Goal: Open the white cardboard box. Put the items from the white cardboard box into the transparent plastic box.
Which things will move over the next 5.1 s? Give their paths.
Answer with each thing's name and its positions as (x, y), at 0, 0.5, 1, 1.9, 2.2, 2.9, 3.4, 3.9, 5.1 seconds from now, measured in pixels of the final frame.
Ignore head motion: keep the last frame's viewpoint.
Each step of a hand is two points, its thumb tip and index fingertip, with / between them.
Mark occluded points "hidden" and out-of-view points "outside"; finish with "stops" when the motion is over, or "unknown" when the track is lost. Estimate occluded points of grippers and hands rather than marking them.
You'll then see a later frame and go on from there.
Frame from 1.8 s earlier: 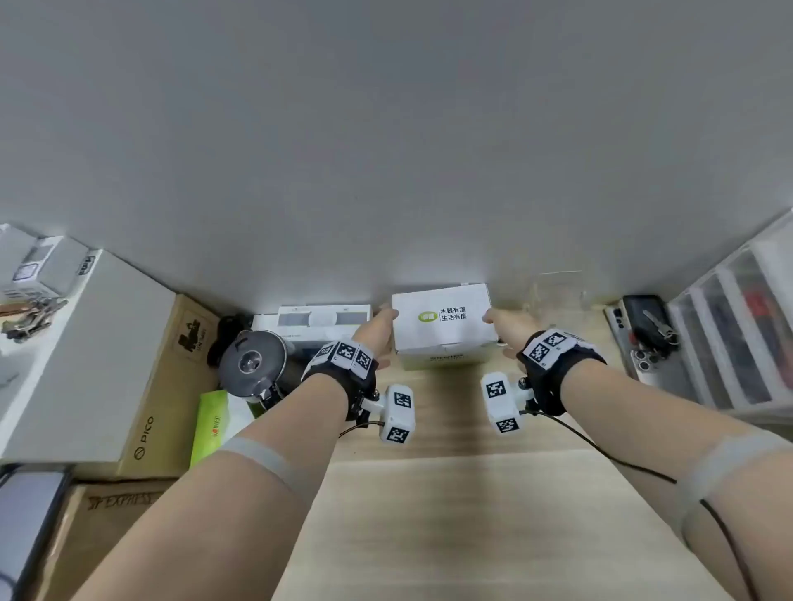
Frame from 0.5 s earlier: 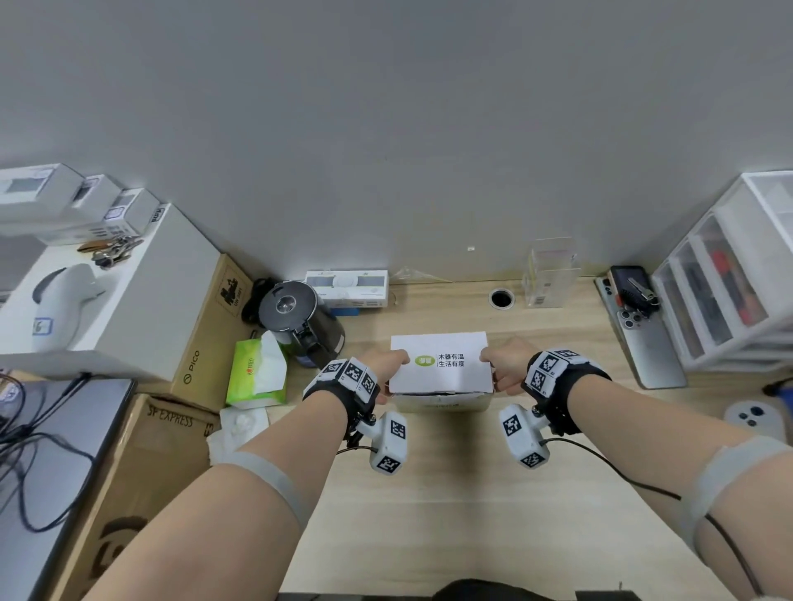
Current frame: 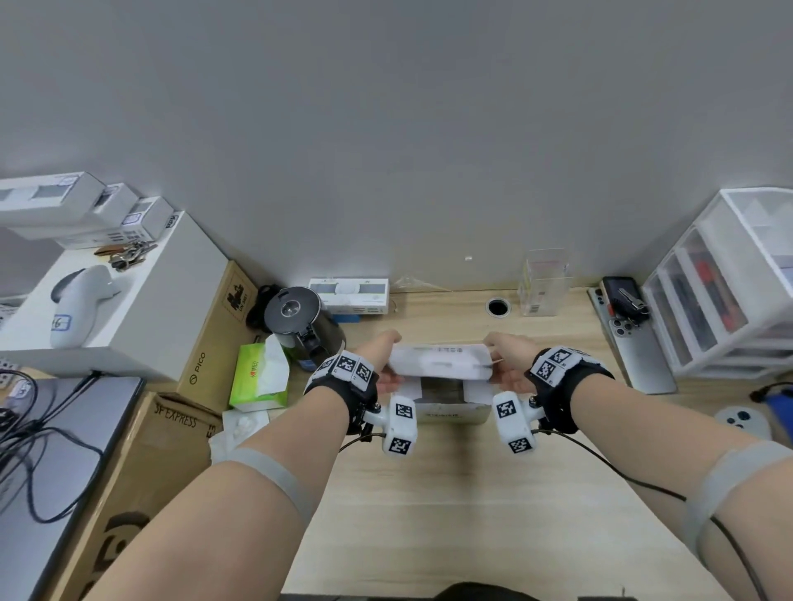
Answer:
transparent plastic box: (544, 283) (544, 283) (544, 283) (544, 283) (544, 283) (544, 293) (491, 319) (417, 391) (404, 445)
left hand: (402, 339)/(399, 359) (408, 349)/(404, 354) (435, 382)/(425, 385) (418, 356)/(406, 365) (409, 335)/(399, 345) (442, 335)/(434, 338) (504, 304)/(455, 275) (431, 363)/(408, 330) (399, 425)/(395, 387)
right hand: (486, 343)/(483, 360) (467, 337)/(465, 344) (452, 373)/(453, 372) (473, 361)/(478, 369) (482, 329)/(496, 343) (542, 295)/(541, 297) (512, 255)/(505, 258) (433, 308)/(432, 308) (449, 389)/(441, 382)

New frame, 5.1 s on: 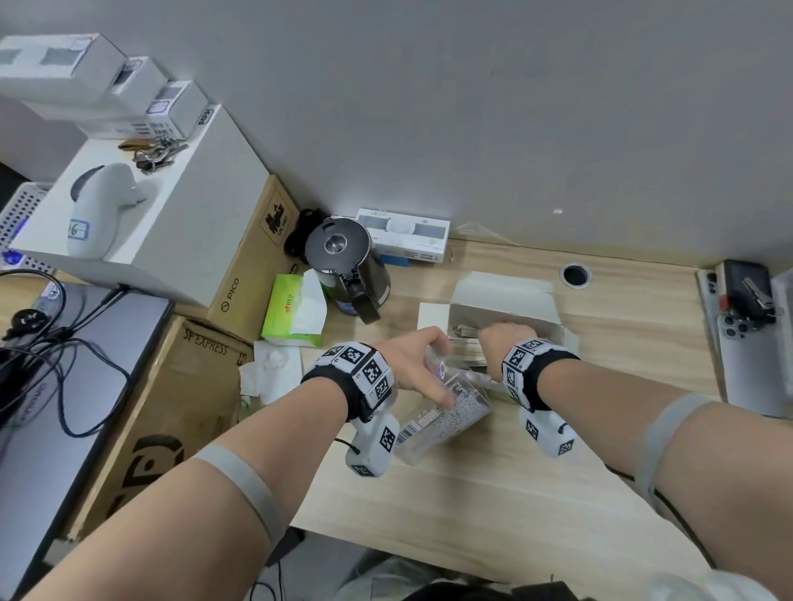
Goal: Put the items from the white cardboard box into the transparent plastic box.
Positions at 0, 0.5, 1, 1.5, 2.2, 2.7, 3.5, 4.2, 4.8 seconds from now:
transparent plastic box: (442, 415) (444, 411) (452, 414) (453, 416) (468, 412) (457, 401) (464, 403) (467, 397) (464, 395)
bunch of paper-wrapped sticks: hidden (477, 340) (491, 338) (501, 319) (488, 315) (500, 358) (483, 368) (480, 379) (469, 385)
left hand: (447, 405)/(445, 357) (456, 404)/(454, 356) (465, 408)/(459, 354) (465, 408)/(457, 352) (483, 407)/(475, 343) (466, 391)/(466, 332) (474, 396)/(478, 343) (473, 395)/(473, 341) (472, 395)/(463, 342)
right hand: (505, 366)/(496, 355) (507, 359)/(515, 352) (526, 361)/(532, 348) (535, 351)/(524, 322) (507, 360)/(508, 333) (556, 362)/(541, 351) (512, 373)/(520, 351) (492, 307)/(489, 315) (474, 294)/(469, 307)

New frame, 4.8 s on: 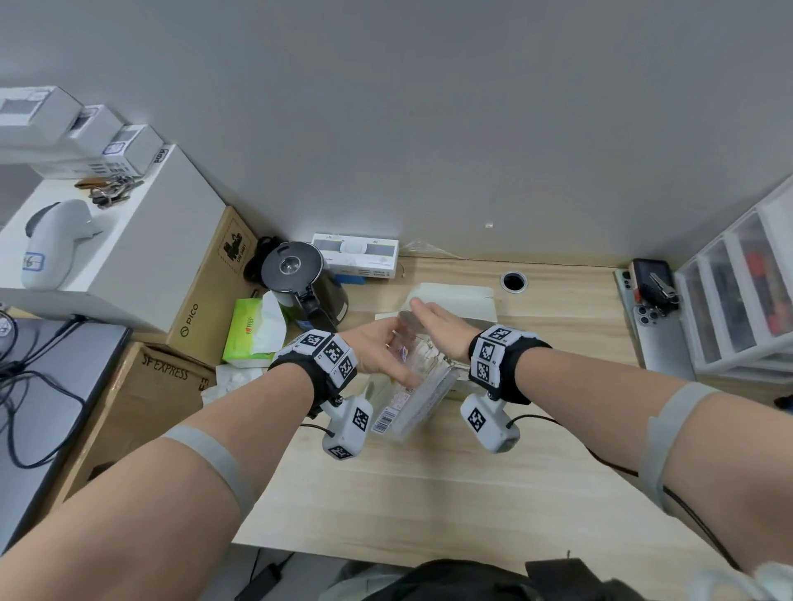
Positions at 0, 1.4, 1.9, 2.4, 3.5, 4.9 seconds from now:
transparent plastic box: (413, 392) (388, 421) (391, 422) (391, 422) (394, 420) (406, 407)
bunch of paper-wrapped sticks: (416, 382) (395, 406) (397, 407) (397, 407) (400, 404) (411, 398)
bunch of paper-wrapped sticks: hidden (429, 359) (427, 358) (424, 360) (427, 364) (447, 337)
left hand: (417, 389)/(411, 344) (389, 401)/(402, 375) (390, 403)/(403, 372) (391, 403)/(403, 374) (398, 402)/(405, 372) (409, 397)/(409, 356)
right hand: (413, 298)/(414, 312) (463, 375)/(451, 356) (455, 379)/(455, 370) (455, 375)/(451, 374) (464, 381)/(459, 378) (479, 343)/(476, 338)

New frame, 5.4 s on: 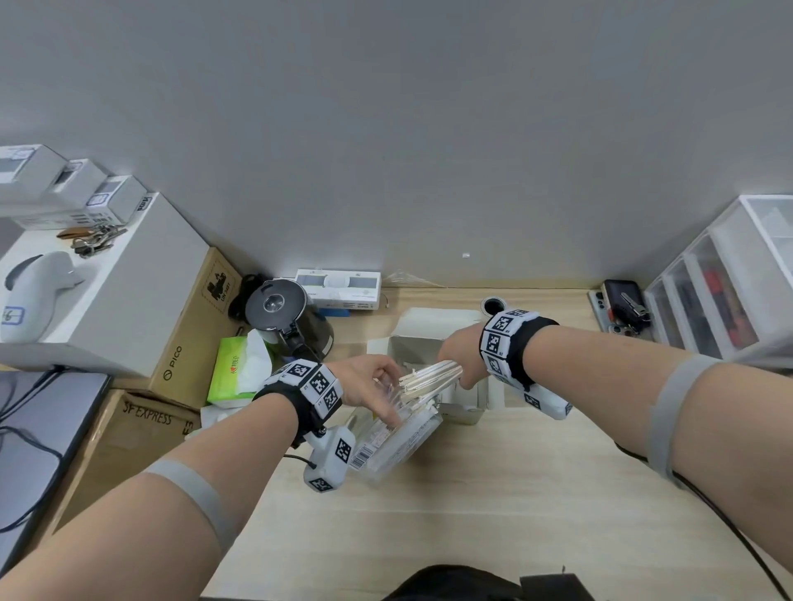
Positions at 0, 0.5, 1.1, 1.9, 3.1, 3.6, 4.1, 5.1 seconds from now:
transparent plastic box: (396, 436) (399, 426) (405, 423) (374, 451) (378, 448) stops
bunch of paper-wrapped sticks: (430, 380) (415, 383) (410, 402) hidden hidden hidden hidden hidden
few paper-wrapped sticks: hidden hidden hidden (417, 373) (422, 402) stops
left hand: (399, 424)/(403, 385) (404, 421)/(401, 377) (413, 414)/(411, 374) (376, 445)/(389, 413) (383, 434)/(395, 405) stops
right hand: (464, 375)/(463, 368) (446, 384)/(424, 354) (378, 349)/(385, 350) (447, 392)/(446, 390) (464, 410)/(462, 404) unknown

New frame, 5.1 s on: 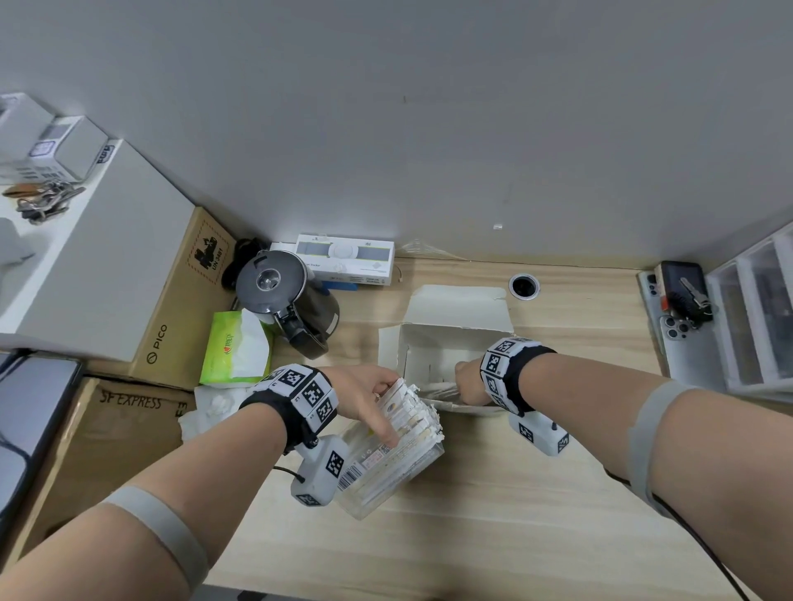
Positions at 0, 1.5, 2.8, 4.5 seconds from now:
transparent plastic box: (389, 456) (403, 437) (398, 433) (405, 429)
few paper-wrapped sticks: (441, 393) (423, 357) (428, 377) (424, 385)
left hand: (396, 448)/(405, 405) (405, 423)/(421, 372) (402, 423)/(407, 375) (409, 433)/(417, 378)
right hand: (471, 401)/(476, 395) (451, 376)/(449, 378) (422, 348)/(412, 338) (444, 351)/(427, 350)

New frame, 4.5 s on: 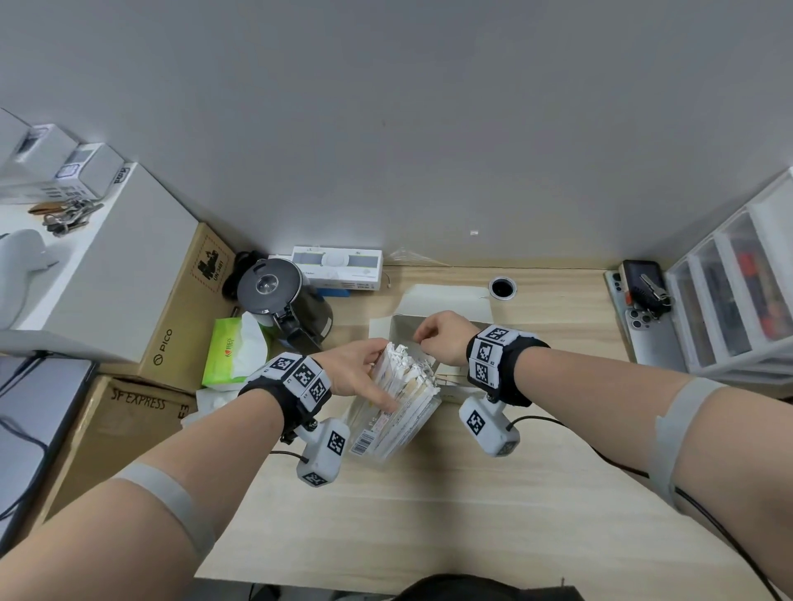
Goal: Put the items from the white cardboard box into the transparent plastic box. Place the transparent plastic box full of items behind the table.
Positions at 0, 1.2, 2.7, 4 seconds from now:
transparent plastic box: (393, 410) (375, 429) (400, 403) (514, 283)
left hand: (396, 411)/(404, 366) (364, 420)/(387, 379) (402, 399)/(403, 351) (530, 291)/(521, 244)
right hand: (428, 342)/(413, 343) (441, 373)/(438, 367) (407, 340)/(405, 333) (530, 294)/(535, 237)

